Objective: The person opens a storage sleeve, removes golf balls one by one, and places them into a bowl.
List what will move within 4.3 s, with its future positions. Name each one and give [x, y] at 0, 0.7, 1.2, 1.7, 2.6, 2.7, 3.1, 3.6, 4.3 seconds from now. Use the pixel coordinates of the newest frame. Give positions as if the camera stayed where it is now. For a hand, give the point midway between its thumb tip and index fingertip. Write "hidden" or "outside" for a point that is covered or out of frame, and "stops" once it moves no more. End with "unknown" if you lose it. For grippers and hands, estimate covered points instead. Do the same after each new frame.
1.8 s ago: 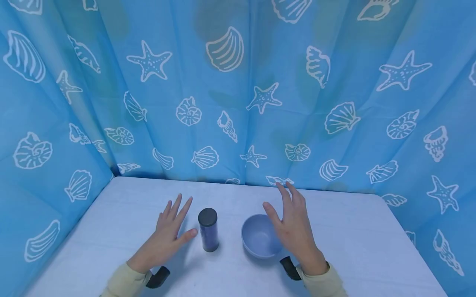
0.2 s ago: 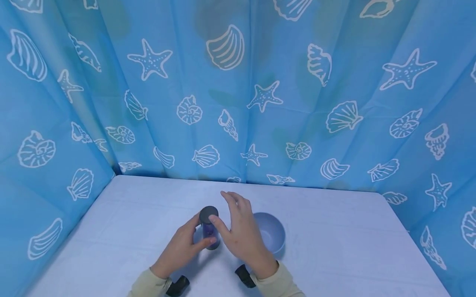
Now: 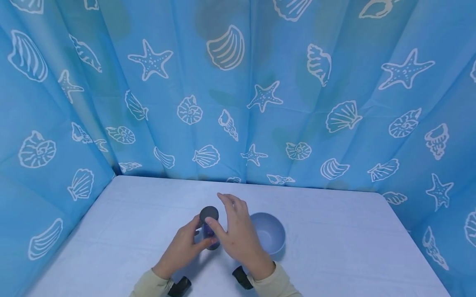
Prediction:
clear plastic tube: [209, 232] [207, 233] [204, 230] [200, 230] [199, 230] stops
right hand: [217, 203] [211, 205] [210, 206] [211, 209] [211, 210] [211, 210] [211, 210] [212, 208] [214, 205]

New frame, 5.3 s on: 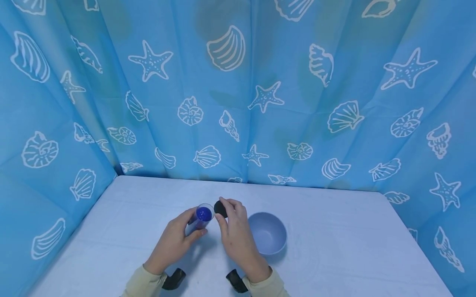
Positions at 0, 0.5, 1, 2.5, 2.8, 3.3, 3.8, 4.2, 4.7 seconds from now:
black round cap: [220, 209] [219, 216] [215, 224] [216, 237] stops
right hand: [223, 203] [222, 208] [219, 217] [219, 230] [220, 231] [218, 228] [218, 221] [221, 212] [222, 208]

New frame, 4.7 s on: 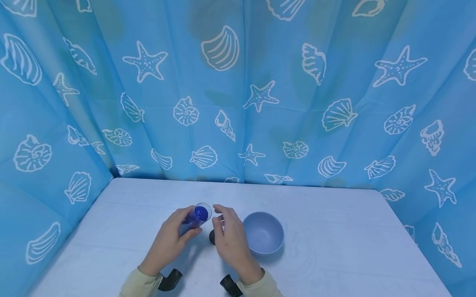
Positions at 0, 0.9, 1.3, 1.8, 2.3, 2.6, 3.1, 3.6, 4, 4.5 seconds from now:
blue golf ball: [200, 214] [200, 216] [202, 218] [201, 219] [199, 219] [207, 219] [209, 219] [212, 217] [217, 217] [231, 216]
right hand: [219, 208] [215, 208] [214, 209] [214, 211] [213, 213] [213, 213] [214, 212] [217, 211] [222, 210] [234, 211]

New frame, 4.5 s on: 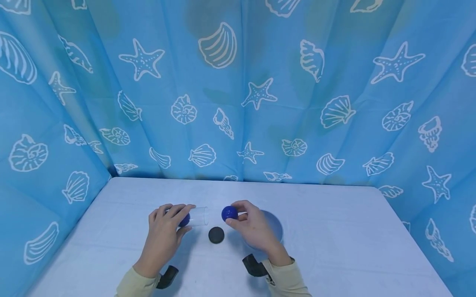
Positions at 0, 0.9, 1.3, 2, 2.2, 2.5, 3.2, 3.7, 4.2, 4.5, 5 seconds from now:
blue golf ball: [230, 214] [247, 217] [251, 220] [253, 224] [253, 226] [254, 229] [258, 233] [263, 235] stops
right hand: [233, 209] [250, 213] [254, 216] [256, 221] [255, 223] [256, 225] [256, 223] [250, 211] [241, 206] [233, 206] [225, 205]

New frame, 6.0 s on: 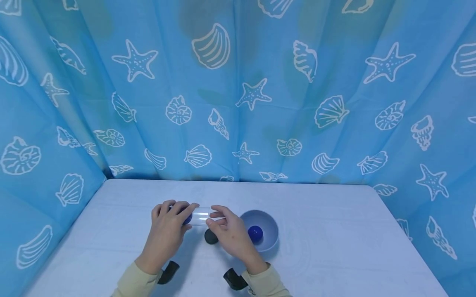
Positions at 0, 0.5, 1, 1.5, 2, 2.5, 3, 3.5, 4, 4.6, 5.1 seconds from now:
blue golf ball: [187, 217] [211, 216] [211, 217] [213, 216] [219, 214] [228, 212] [236, 213] [243, 215] [248, 217] [248, 220] [247, 225]
right hand: [214, 209] [214, 210] [214, 210] [216, 209] [222, 208] [230, 208] [237, 210] [244, 211] [249, 213] [250, 218] [248, 222]

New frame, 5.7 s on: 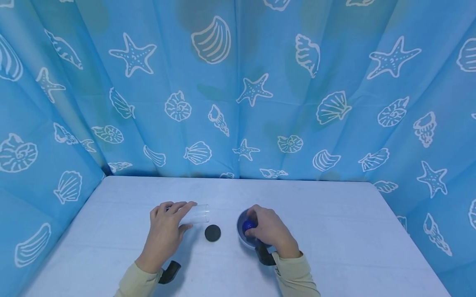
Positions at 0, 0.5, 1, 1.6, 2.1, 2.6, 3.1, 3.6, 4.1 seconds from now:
right hand: [250, 221] [246, 209] [238, 205] [229, 203] [221, 203] [216, 207] stops

